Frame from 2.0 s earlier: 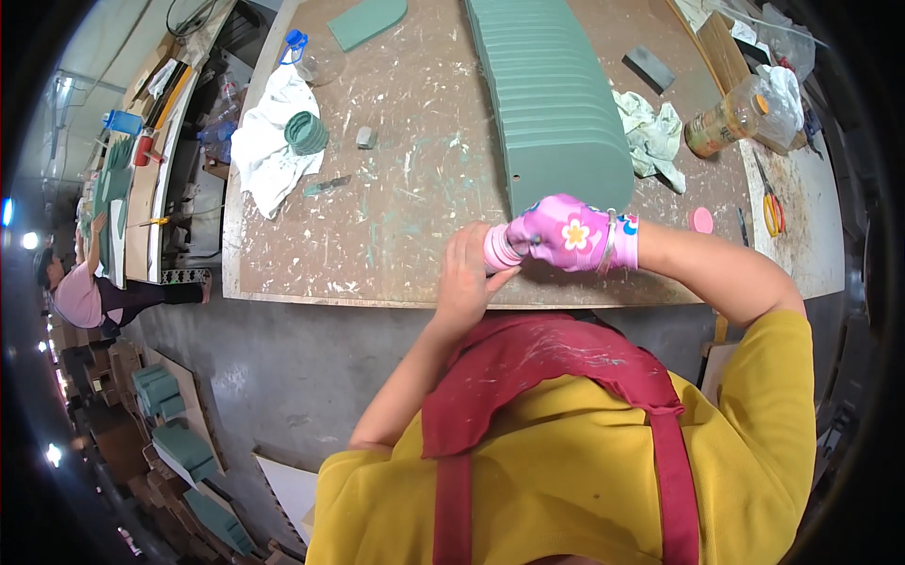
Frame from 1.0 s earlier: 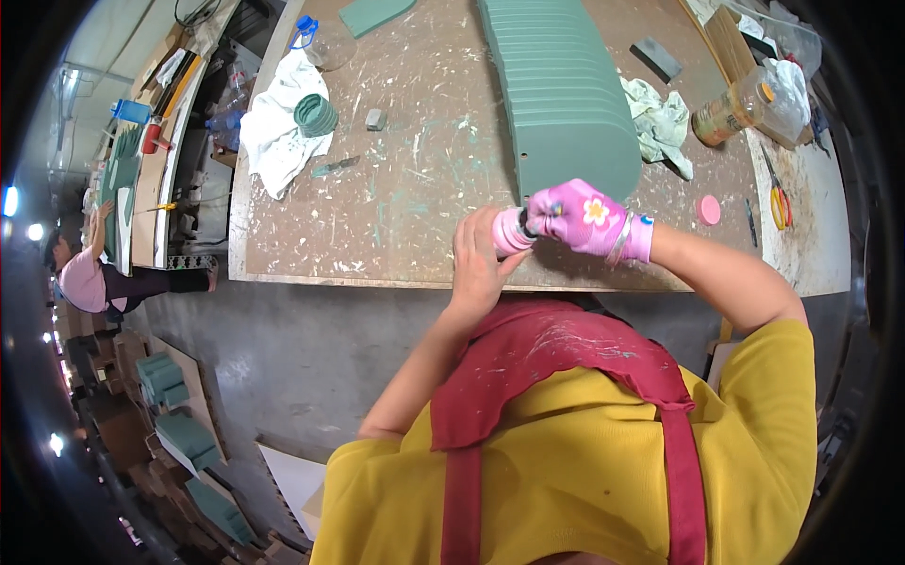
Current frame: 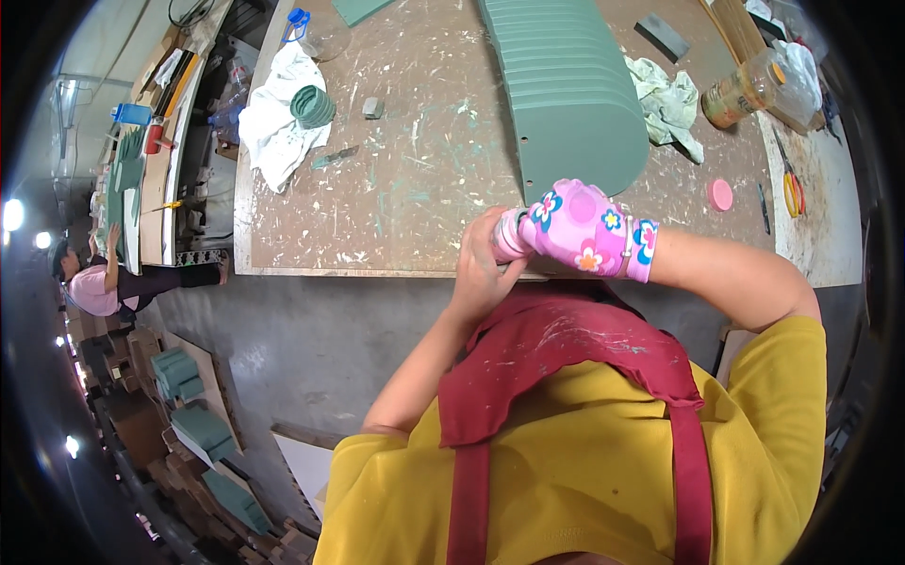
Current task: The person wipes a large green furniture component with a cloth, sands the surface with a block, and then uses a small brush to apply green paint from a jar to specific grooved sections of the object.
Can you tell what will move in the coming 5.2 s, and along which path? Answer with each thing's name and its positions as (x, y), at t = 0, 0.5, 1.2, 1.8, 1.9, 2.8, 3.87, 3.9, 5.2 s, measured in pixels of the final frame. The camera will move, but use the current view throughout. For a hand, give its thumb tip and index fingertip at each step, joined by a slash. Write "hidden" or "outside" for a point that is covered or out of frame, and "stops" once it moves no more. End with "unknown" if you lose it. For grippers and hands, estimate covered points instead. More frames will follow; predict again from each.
flat paint-covered brush: hidden hidden (521, 245) hidden hidden (519, 224) hidden hidden hidden
left hand: (524, 255)/(502, 212) (529, 251)/(503, 215) (531, 262)/(495, 224) (535, 256)/(495, 222) (533, 255)/(494, 219) (525, 270)/(488, 215) (529, 281)/(507, 227) (529, 280)/(507, 226) (520, 268)/(498, 216)
right hand: (543, 244)/(541, 236) (549, 243)/(549, 236) (562, 260)/(556, 248) (532, 252)/(534, 248) (536, 248)/(536, 242) (562, 238)/(558, 224) (555, 246)/(556, 241) (554, 247)/(555, 243) (530, 244)/(533, 235)

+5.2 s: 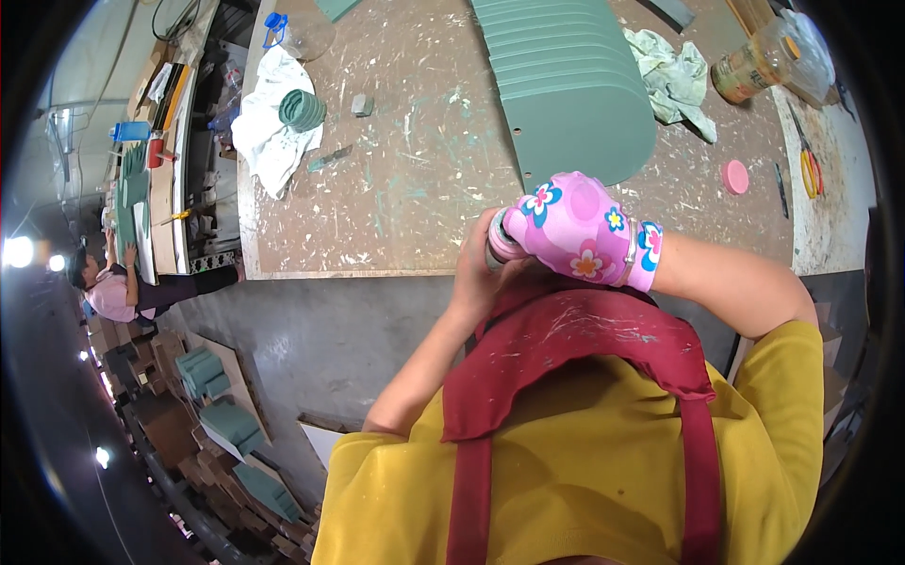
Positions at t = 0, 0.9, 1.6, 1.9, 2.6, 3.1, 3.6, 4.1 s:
small pink paint jar: (499, 237) (485, 254) (467, 262) (493, 248) (502, 244) (516, 242) (525, 235) (510, 204)
flat paint-covered brush: hidden (488, 247) (467, 246) (489, 235) (513, 235) (531, 235) (562, 222) (566, 189)
left hand: (526, 260)/(500, 208) (509, 274)/(470, 228) (501, 276)/(455, 237) (509, 269)/(477, 228) (519, 260)/(492, 220) (528, 259)/(497, 217) (539, 257)/(511, 207) (519, 228)/(495, 178)
right hand: (531, 242)/(533, 234) (543, 269)/(534, 255) (510, 282)/(485, 258) (527, 242)/(508, 233) (527, 241)/(518, 233) (575, 240)/(567, 227) (604, 215)/(595, 212) (609, 175)/(611, 186)

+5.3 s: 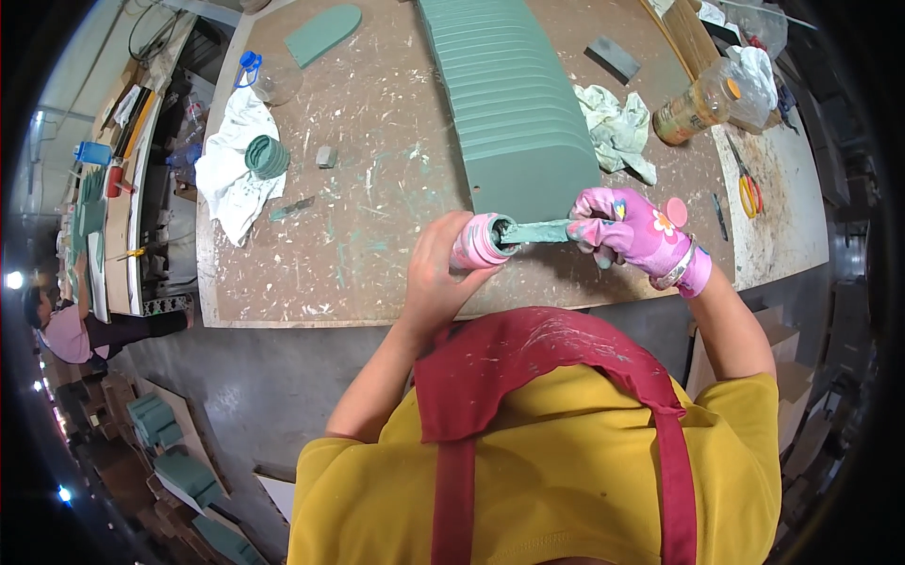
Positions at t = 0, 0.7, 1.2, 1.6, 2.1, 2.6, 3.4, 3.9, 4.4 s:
small pink paint jar: (482, 242) (481, 233) (426, 216) (404, 166) stops
flat paint-covered brush: (536, 232) (549, 202) (584, 128) (551, 94) (552, 89) (547, 84) (548, 85) (530, 84) (520, 84)
left hand: (490, 265)/(472, 216) (488, 257)/(464, 211) (443, 233)/(405, 199) (422, 182)/(383, 156) (420, 184)/(385, 158) (423, 184)/(383, 159) (423, 182)/(387, 154) stops
right hand: (572, 229)/(583, 240) (590, 189)/(588, 201) (615, 124)/(608, 129) (586, 88)/(579, 93) (589, 84)/(578, 84) (575, 74)/(570, 78) (573, 68)/(572, 74) (560, 66)/(553, 71) (546, 67)/(541, 72)

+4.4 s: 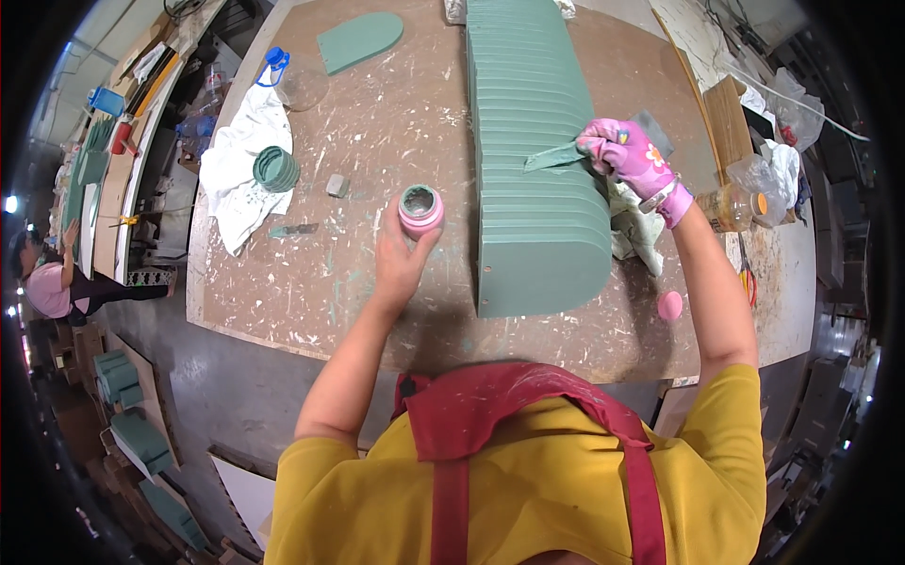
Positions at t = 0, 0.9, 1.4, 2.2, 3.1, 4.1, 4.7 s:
flat paint-covered brush: (556, 157) (582, 158) (587, 149) (511, 171) (547, 156) (585, 161) (593, 154)
right hand: (587, 145)/(580, 148) (620, 155)/(609, 147) (621, 137)/(608, 119) (551, 151)/(538, 139) (584, 136)/(572, 127) (621, 155)/(612, 143) (625, 151)/(618, 138)

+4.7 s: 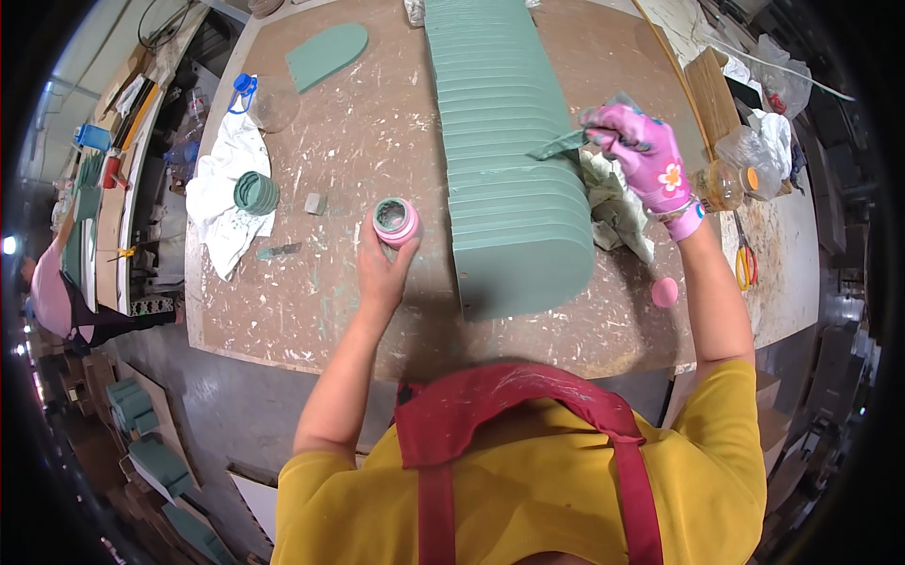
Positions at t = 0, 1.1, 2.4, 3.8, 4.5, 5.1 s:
small pink paint jar: (394, 222) (403, 209) (398, 109) (381, 118) (384, 118) (392, 116)
flat paint-covered brush: (561, 144) (581, 155) (596, 224) (581, 117) (536, 110) (492, 109)
left hand: (414, 241)/(376, 209) (418, 235)/(390, 208) (402, 127)/(385, 101) (399, 133)/(375, 117) (402, 136)/(373, 114) (408, 135)/(376, 114)
right hand: (595, 138)/(586, 125) (609, 144)/(600, 134) (631, 253)/(626, 228) (623, 107)/(613, 103) (566, 91)/(555, 90) (513, 82)/(508, 88)

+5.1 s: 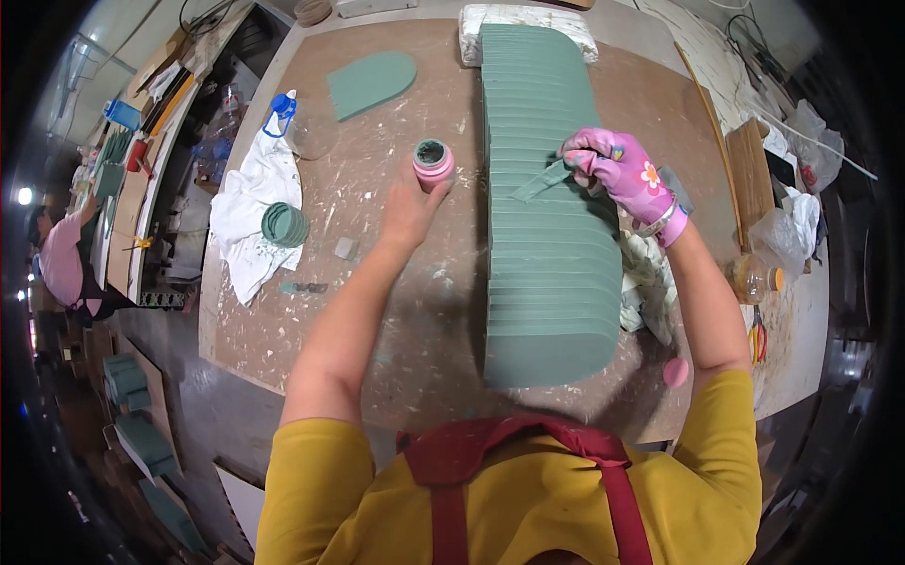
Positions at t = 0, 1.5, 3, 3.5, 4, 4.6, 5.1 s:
flat paint-covered brush: (542, 182) (558, 186) (574, 170) (610, 147) (563, 107) stops
right hand: (567, 156)/(560, 161) (594, 174)/(584, 172) (608, 159)/(599, 157) (644, 147)/(634, 143) (586, 95)/(581, 97) (600, 98)/(590, 95) (603, 104)/(595, 103)

